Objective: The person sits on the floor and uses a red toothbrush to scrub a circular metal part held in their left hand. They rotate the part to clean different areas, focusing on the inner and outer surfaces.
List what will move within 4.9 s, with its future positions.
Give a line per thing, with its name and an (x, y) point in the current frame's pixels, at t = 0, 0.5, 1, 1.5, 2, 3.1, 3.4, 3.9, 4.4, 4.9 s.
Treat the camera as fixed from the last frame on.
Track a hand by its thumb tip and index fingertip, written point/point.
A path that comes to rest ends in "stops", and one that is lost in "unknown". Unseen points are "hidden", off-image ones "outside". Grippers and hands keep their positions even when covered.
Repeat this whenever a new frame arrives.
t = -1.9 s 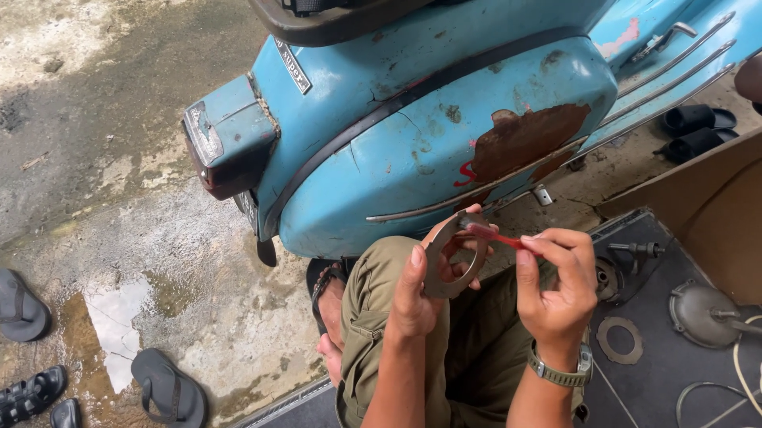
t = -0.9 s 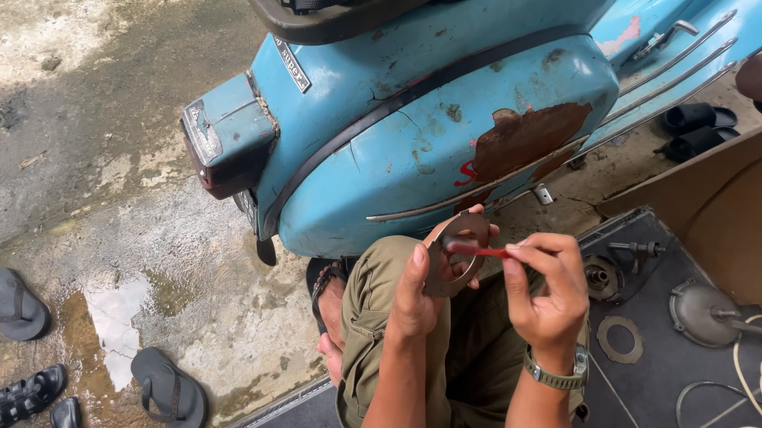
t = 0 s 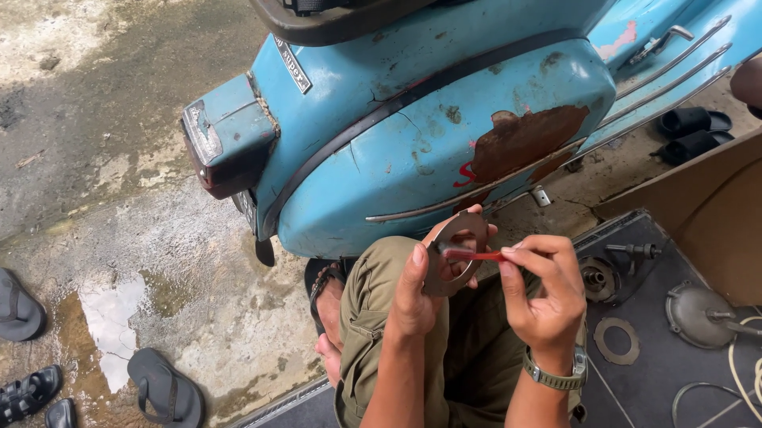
flat metal ring plate: (455, 254) (453, 254) (450, 256) (448, 257) (448, 257) (419, 246) (418, 245) (417, 244) (430, 240) (441, 243)
red toothbrush: (493, 256) (491, 257) (494, 253) (501, 249) (501, 249) (496, 15) (497, 14) (518, 45) (508, 222) (497, 236)
left hand: (418, 249)/(471, 209) (416, 249)/(470, 210) (411, 250)/(469, 211) (411, 251)/(469, 209) (411, 254)/(468, 212) (374, 241)/(436, 199) (372, 241)/(435, 200) (369, 238)/(433, 200) (383, 229)/(441, 193) (400, 234)/(456, 202)
right hand: (501, 262)/(505, 251) (498, 262)/(504, 253) (499, 258)/(505, 248) (505, 255)/(511, 244) (508, 256)/(512, 243) outside outside outside (504, 238)/(515, 197) (503, 249)/(508, 235)

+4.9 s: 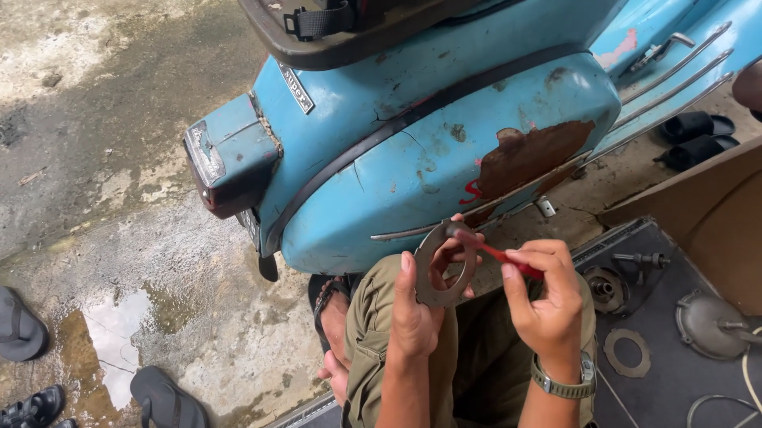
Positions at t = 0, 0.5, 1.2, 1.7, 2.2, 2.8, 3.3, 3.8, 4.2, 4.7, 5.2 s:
flat metal ring plate: (444, 264) (449, 265) (450, 270) (456, 274) stops
red toothbrush: (499, 256) (487, 268) (500, 262) (490, 270) (504, 260) (489, 271) (504, 261) (498, 266) (494, 269) (495, 268) (503, 266)
left hand: (404, 255)/(458, 221) (406, 253)/(462, 222) (410, 257)/(468, 224) (415, 257)/(474, 228) stops
right hand: (505, 268)/(510, 255) (494, 279)/(498, 266) (507, 270)/(510, 260) (499, 277)/(504, 268) (512, 270)/(515, 260) (497, 279)/(501, 271) (512, 272)/(515, 262) (505, 273)/(509, 264) (501, 276)/(506, 267) (502, 274)/(507, 267) (509, 275)/(513, 267)

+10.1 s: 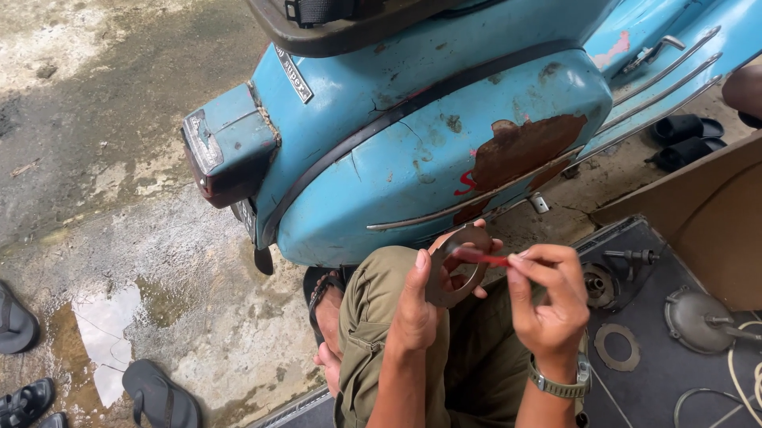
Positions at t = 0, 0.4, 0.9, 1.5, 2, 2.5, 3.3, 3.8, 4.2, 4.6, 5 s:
flat metal ring plate: (458, 267) (459, 268) (459, 267) (456, 267) (457, 267) (419, 288) (416, 338) (424, 343) (430, 349) (446, 344) (470, 293)
red toothbrush: (501, 260) (503, 260) (490, 268) (512, 253) (502, 259) (471, 275) (463, 337) (467, 341) (487, 330) (502, 326) (552, 245)
left hand: (420, 250)/(477, 225) (423, 251)/(477, 223) (420, 249)/(477, 223) (420, 251)/(476, 223) (419, 251)/(475, 222) (374, 278)/(440, 245) (365, 322)/(447, 291) (372, 325)/(451, 300) (378, 338)/(457, 305) (387, 314)/(478, 299) (421, 248)/(518, 263)
right hand: (507, 268)/(512, 259) (509, 267)/(513, 258) (498, 272)/(502, 266) (518, 262)/(522, 254) (509, 266)/(513, 257) (479, 274)/(478, 270) (477, 337)/(469, 337) (484, 342)/(477, 340) (502, 331)/(495, 327) (519, 326)/(512, 327) (575, 253)/(577, 237)

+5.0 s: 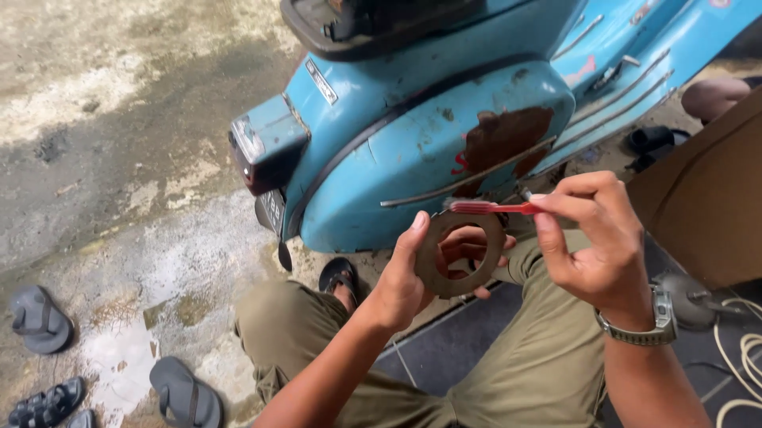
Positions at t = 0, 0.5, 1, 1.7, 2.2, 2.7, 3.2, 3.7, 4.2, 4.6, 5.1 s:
flat metal ring plate: (460, 251) (460, 165) (451, 146) (451, 143) (442, 145) (440, 147) stops
red toothbrush: (523, 208) (506, 124) (492, 94) (503, 113) (495, 96) (492, 100) (495, 102) (489, 104) (493, 100) stops
left hand: (418, 212)/(498, 227) (426, 126)/(492, 135) (422, 110)/(477, 118) (423, 100)/(480, 115) (410, 105)/(467, 123) (410, 106)/(469, 128) (407, 105)/(469, 120) stops
right hand: (542, 215)/(539, 197) (517, 124)/(518, 116) (499, 90)/(493, 89) (520, 105)/(504, 99) (495, 96)/(497, 84) (488, 100)/(484, 90) (500, 108)/(488, 90) (490, 109)/(483, 96) (493, 102)/(490, 90) (492, 103)/(487, 91) (499, 103)/(488, 87)

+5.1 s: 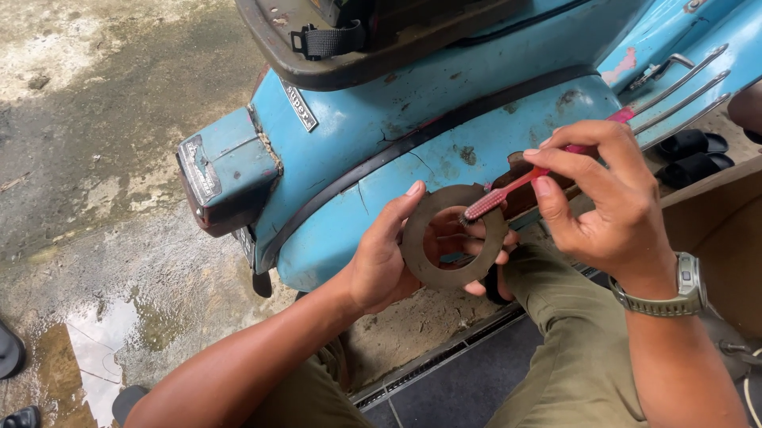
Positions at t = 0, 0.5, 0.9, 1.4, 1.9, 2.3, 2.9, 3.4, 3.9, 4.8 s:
right hand: (544, 178)/(532, 157) (544, 175)/(533, 158) (544, 171)/(537, 156) (535, 181)/(527, 166) (542, 175)/(538, 160) (541, 176)/(537, 161) (549, 171)/(542, 154) (532, 181)/(529, 165) (533, 183)/(528, 167) (527, 187)/(524, 171)

